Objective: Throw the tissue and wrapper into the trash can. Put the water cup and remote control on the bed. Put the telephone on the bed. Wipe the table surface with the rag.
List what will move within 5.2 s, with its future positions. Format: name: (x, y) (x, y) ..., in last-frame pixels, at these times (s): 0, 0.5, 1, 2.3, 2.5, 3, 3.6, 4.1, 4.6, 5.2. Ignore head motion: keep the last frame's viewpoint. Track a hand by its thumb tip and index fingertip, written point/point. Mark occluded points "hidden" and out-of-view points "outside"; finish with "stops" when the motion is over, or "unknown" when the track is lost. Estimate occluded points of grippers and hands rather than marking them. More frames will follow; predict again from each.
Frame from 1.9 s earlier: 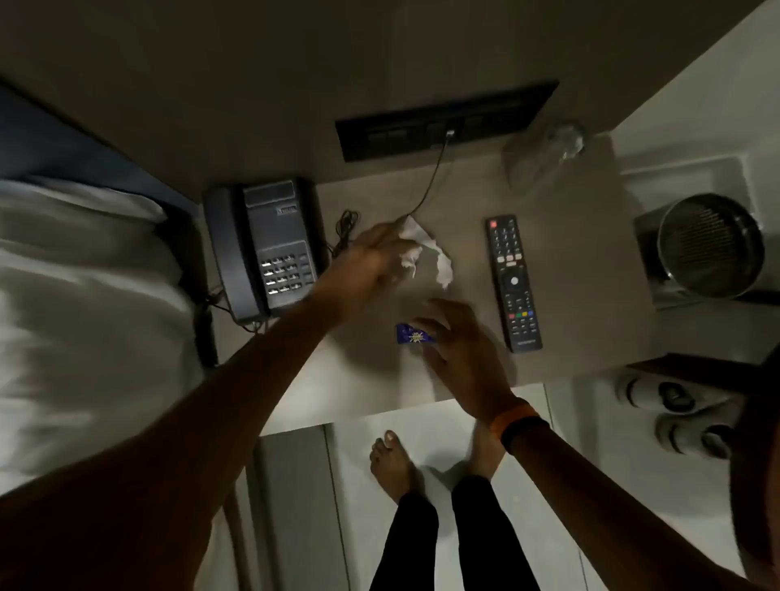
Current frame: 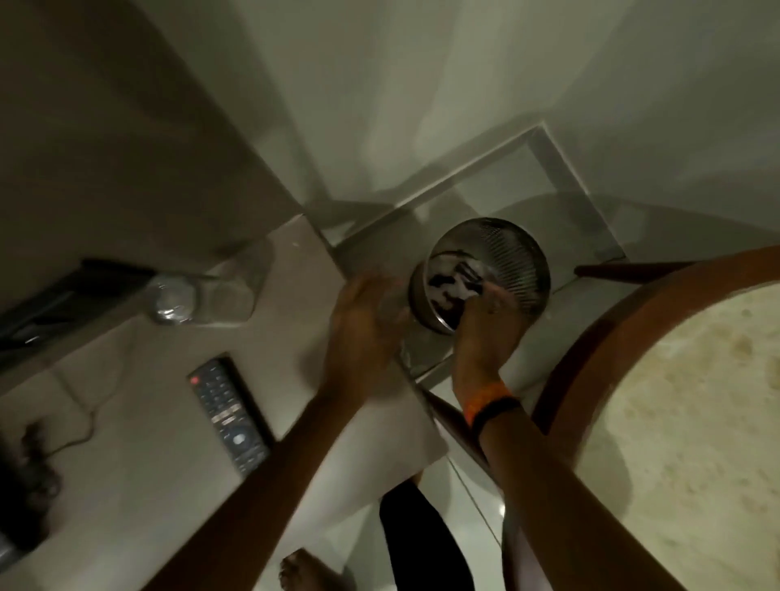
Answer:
clear drinking glass: (199, 300) (204, 290) outside outside outside outside outside outside outside hidden
black remote control: (232, 417) (243, 438) (145, 579) outside outside outside outside outside outside hidden
black corded telephone: (15, 506) (15, 506) (15, 506) (15, 506) (15, 506) outside outside outside outside hidden
left hand: (381, 322)/(386, 294) (237, 304)/(178, 280) outside outside outside outside outside outside outside outside
right hand: (462, 310)/(469, 295) (213, 449)/(245, 400) outside outside outside outside outside outside outside outside/(76, 521)

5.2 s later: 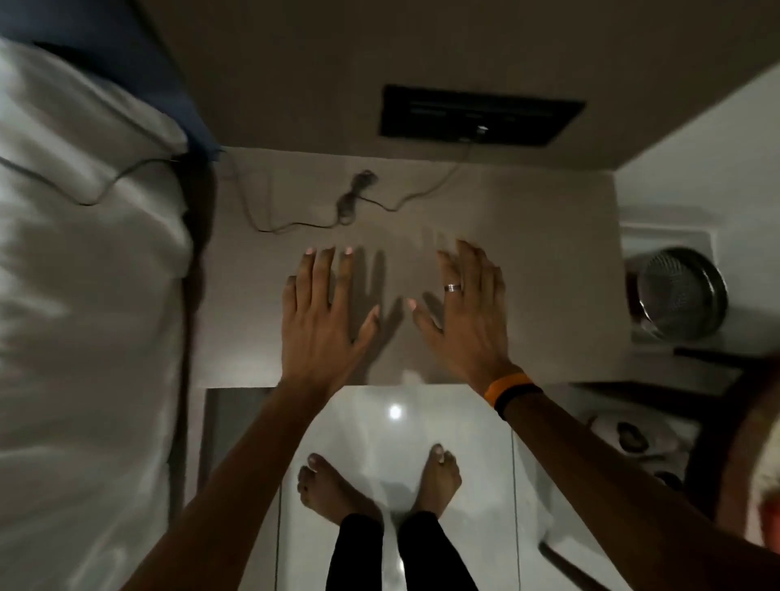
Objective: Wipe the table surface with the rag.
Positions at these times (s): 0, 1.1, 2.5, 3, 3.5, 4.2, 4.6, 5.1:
coral red rag: (771, 518) outside (286, 163) (341, 225) (472, 238) (509, 308) (599, 257) (633, 217)
left hand: (385, 306)/(348, 252) (763, 498)/(770, 487) (300, 210)/(297, 166) (345, 298)/(334, 258) (452, 310)/(446, 267) (458, 397)/(470, 337) (532, 325)/(546, 282) (582, 254)/(587, 236)
right hand: (421, 301)/(453, 255) (750, 504)/(764, 486) (330, 212)/(326, 184) (367, 284)/(355, 253) (478, 284)/(460, 260) (514, 352)/(487, 336) (576, 293)/(566, 277) (614, 269)/(614, 239)

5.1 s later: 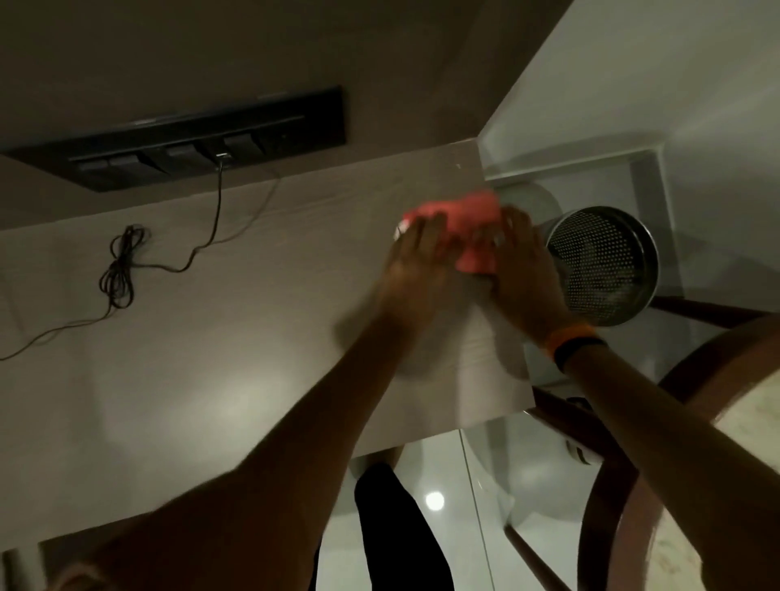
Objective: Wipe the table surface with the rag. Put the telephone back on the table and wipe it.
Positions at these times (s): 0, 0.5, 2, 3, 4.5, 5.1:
black corded telephone: hidden hidden hidden outside (44, 294) (73, 298)
coral red rag: (458, 232) (455, 448) (179, 494) (201, 467) stops
left hand: (440, 264)/(448, 234) (426, 465)/(432, 440) (176, 537)/(178, 508) outside (2, 361)/outside (12, 435)/outside
right hand: (488, 271)/(484, 229) (467, 441)/(450, 424) (244, 497)/(251, 477) outside (37, 364)/(79, 299) (163, 418)/(140, 374)

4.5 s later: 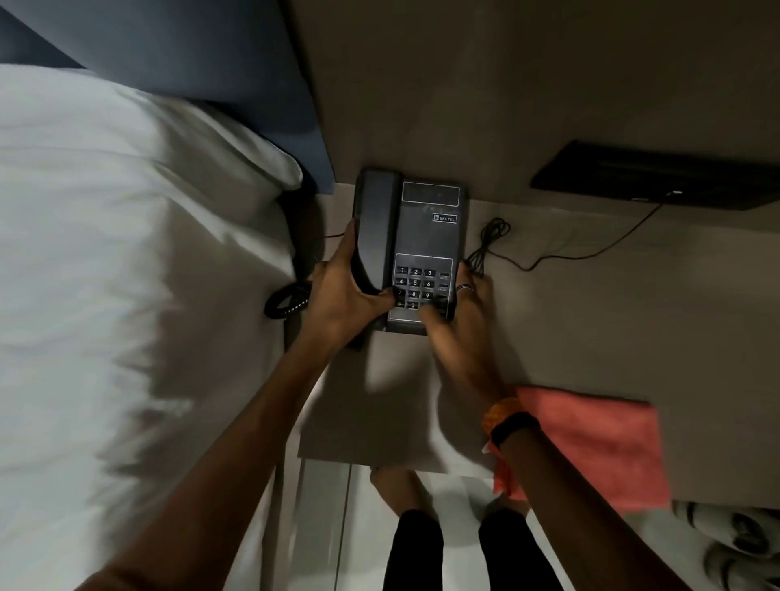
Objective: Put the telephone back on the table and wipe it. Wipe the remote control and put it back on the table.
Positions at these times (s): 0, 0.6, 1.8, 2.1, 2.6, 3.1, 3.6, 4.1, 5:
black remote control: outside outside outside outside outside outside outside outside (489, 425)
coral red rag: (583, 447) (583, 447) (391, 382) (380, 229) (542, 437) outside outside outside (584, 440)
left hand: (396, 296)/(360, 220) (434, 363)/(406, 306) (386, 372)/(369, 339) (370, 239)/(352, 203) (502, 452)/(511, 410) (524, 458)/(495, 404) outside outside (474, 407)/(491, 386)
right hand: (421, 308)/(458, 265) (517, 393)/(507, 347) (440, 350)/(412, 328) (443, 226)/(414, 190) (583, 462)/(564, 417) (540, 456)/(540, 400) outside outside (584, 460)/(572, 422)

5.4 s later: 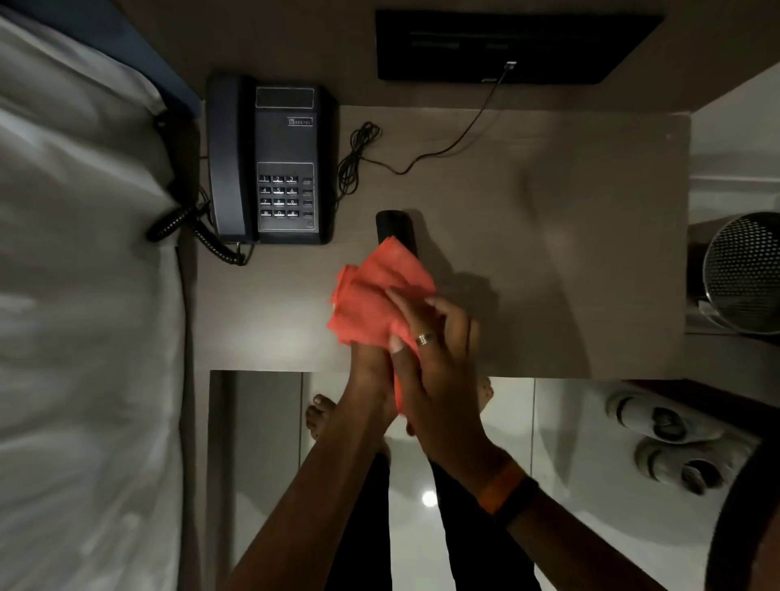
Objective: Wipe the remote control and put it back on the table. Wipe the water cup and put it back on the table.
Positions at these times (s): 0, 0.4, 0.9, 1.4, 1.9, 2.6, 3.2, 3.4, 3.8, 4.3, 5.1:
clear drinking glass: outside outside outside outside outside outside outside outside outside outside (335, 340)
black remote control: (381, 326) (414, 335) (435, 372) (365, 330) (526, 226) (536, 218) stops
coral red rag: (381, 302) (464, 237) (421, 269) (430, 317) (429, 327) (429, 327) (429, 327) (429, 327) (429, 327) (429, 327) (431, 314)
right hand: (405, 322)/(409, 280) (477, 230)/(475, 215) (439, 293)/(436, 263) (441, 345)/(420, 329) (539, 240)/(533, 222) (552, 225)/(555, 215) (197, 264)/(188, 176) outside outside outside (444, 348)/(418, 321)

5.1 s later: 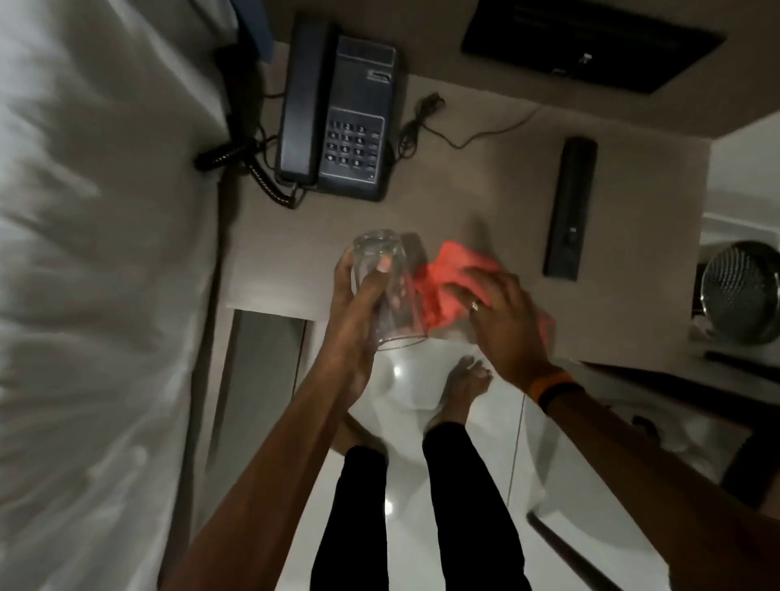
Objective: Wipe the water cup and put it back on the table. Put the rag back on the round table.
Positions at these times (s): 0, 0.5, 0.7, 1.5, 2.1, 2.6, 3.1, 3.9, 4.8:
clear drinking glass: (388, 288) (435, 277) (422, 256) (483, 265) (408, 260) (512, 243) (684, 157) (700, 140) (700, 140)
coral red rag: (466, 286) (459, 249) (451, 278) (495, 247) (443, 262) (433, 306) (433, 306) (433, 306) (486, 281)
left hand: (390, 265)/(374, 247) (446, 242)/(432, 223) (448, 231)/(438, 215) (486, 233)/(482, 225) (391, 232)/(399, 228) (531, 259)/(505, 232) (668, 196)/(664, 129) (588, 215)/(576, 169) (474, 299)/(494, 261)
right hand: (478, 318)/(454, 290) (474, 232)/(450, 224) (477, 244)/(457, 237) (523, 223)/(487, 229) (472, 279)/(468, 242) (516, 284)/(508, 247) (662, 183)/(690, 154) (646, 220)/(673, 194) (517, 308)/(510, 269)

